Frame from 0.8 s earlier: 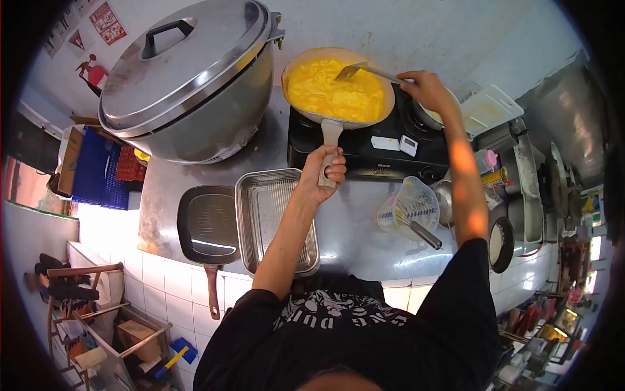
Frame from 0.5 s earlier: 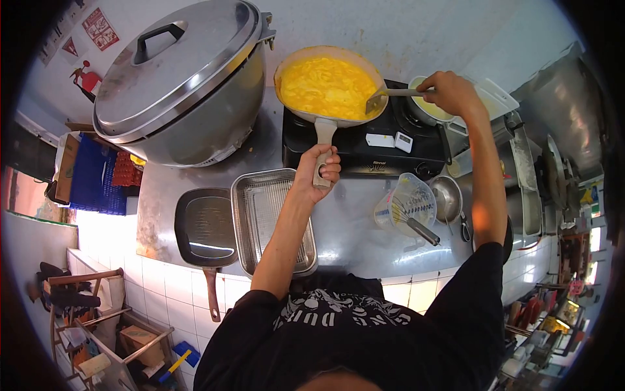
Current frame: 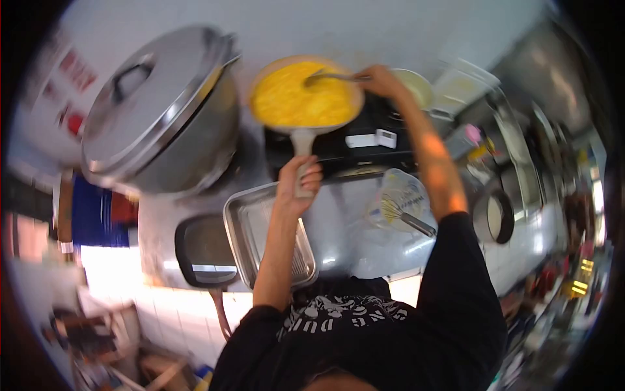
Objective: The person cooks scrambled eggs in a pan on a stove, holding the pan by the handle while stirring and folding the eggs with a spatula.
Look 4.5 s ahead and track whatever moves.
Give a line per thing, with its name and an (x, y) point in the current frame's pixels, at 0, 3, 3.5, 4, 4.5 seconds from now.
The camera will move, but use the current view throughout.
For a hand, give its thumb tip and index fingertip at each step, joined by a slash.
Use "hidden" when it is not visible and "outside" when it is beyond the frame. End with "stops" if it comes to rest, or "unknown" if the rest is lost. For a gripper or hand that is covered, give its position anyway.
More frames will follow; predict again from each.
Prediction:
beige frying pan with scrambled eggs: (306, 96) hidden hidden (339, 99) (309, 98)
gray slotted spatula: (330, 76) hidden hidden (334, 136) (334, 136)

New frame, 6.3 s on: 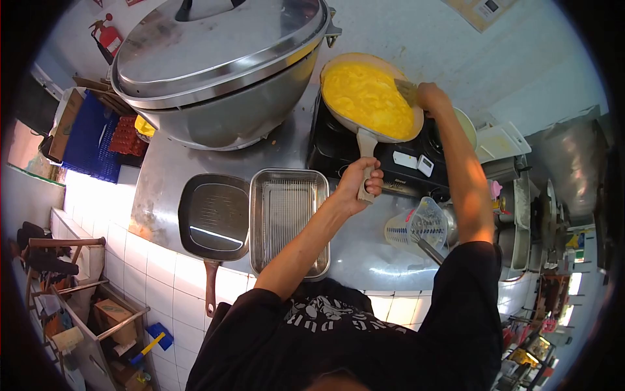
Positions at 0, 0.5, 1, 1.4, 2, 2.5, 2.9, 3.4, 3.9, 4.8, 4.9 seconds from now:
gray slotted spatula: (411, 93) (382, 91) (388, 90) (422, 85) (378, 73) (367, 84) (398, 64) (370, 64) (378, 102) (363, 89) (365, 83)
right hand: (420, 93)/(424, 96) (403, 103)/(401, 107) (429, 104)/(419, 97) (445, 95)/(444, 92) (403, 86)/(404, 85) (405, 93)/(393, 86) (436, 84)/(427, 74) (402, 78)/(395, 71) (421, 113)/(408, 104) (387, 108)/(389, 109) (391, 104)/(392, 105)

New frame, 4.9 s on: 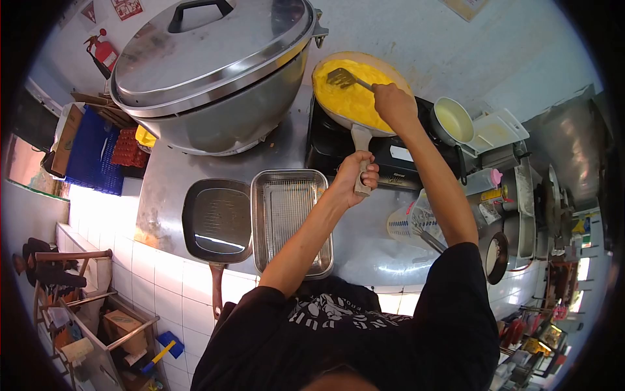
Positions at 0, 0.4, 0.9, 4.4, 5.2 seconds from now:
gray slotted spatula: (355, 80) (403, 97) (373, 93) (412, 95) (410, 92)
right hand: (382, 97)/(383, 99) (440, 115)/(437, 104) (395, 108)/(395, 104) (433, 100)/(434, 100) (447, 102)/(444, 93)

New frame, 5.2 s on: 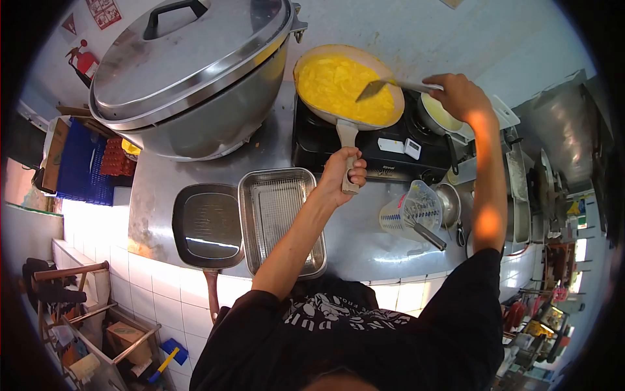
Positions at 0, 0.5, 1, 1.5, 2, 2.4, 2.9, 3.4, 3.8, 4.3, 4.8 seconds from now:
beige frying pan with scrambled eggs: (349, 90) (349, 90) (348, 90) (346, 90) (347, 90) (348, 91) (349, 90) (351, 89) (357, 85) stops
gray slotted spatula: (395, 83) (387, 91) (378, 79) (369, 111) (363, 77) (406, 73) (406, 106) (403, 109) (408, 103) (408, 94) (401, 94)
right hand: (435, 92)/(431, 83) (411, 98)/(413, 99) (407, 100)/(397, 89) (402, 131)/(399, 125) (386, 97)/(381, 87) (442, 97)/(437, 86) (436, 125)/(430, 120) (438, 123)/(429, 120) (444, 102)/(436, 104) (445, 87)/(437, 90) (439, 82)/(432, 87)

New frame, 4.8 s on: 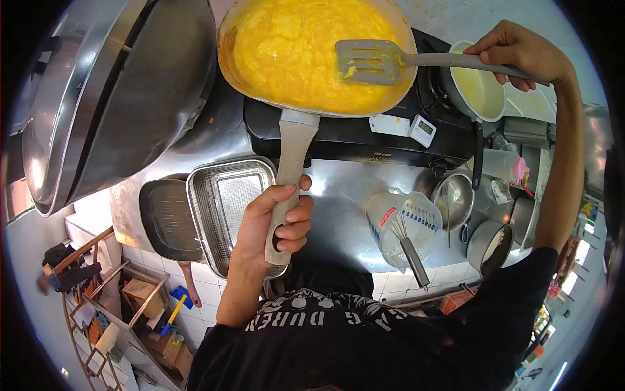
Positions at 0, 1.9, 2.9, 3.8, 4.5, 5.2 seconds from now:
gray slotted spatula: (410, 61) (390, 78) (383, 73) (366, 73) (351, 71) (385, 64)
left hand: (290, 185)/(305, 184) (288, 185)/(305, 184) (288, 185)/(305, 185) (290, 184)/(306, 187) (289, 184)/(307, 187) (242, 98)/(239, 86)
right hand: (489, 58)/(472, 59) (464, 68)/(449, 67) (457, 61)/(442, 63) (438, 61)/(425, 62) (431, 61)/(415, 58) (476, 75)/(457, 68)

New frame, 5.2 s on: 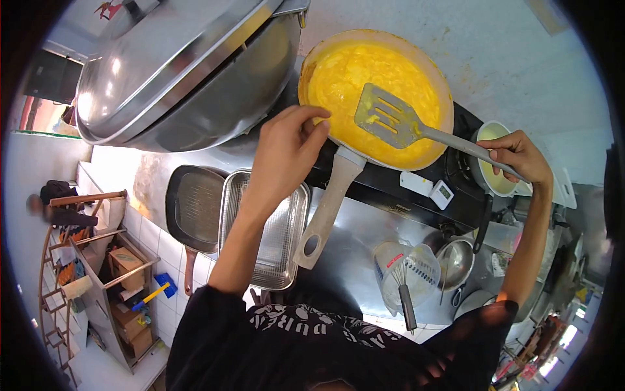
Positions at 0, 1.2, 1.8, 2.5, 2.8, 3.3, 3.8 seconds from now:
gray slotted spatula: (427, 132) (440, 142) (441, 131) (423, 135) (421, 144) (412, 196) (407, 153)
tiny yellow food scrap: hidden (363, 121) (165, 247) hidden hidden hidden hidden
left hand: (323, 127)/(321, 117) (361, 123)/(354, 122) (159, 256)/(161, 250) (219, 297)/(223, 295) (231, 304)/(235, 302) (265, 321)/(272, 319) (235, 292)/(245, 283)
right hand: (492, 154)/(480, 146) (503, 167)/(492, 158) (495, 177)/(489, 159) (475, 190)/(483, 161) (475, 201)/(483, 170) (446, 235)/(449, 206) (435, 205)/(438, 179)

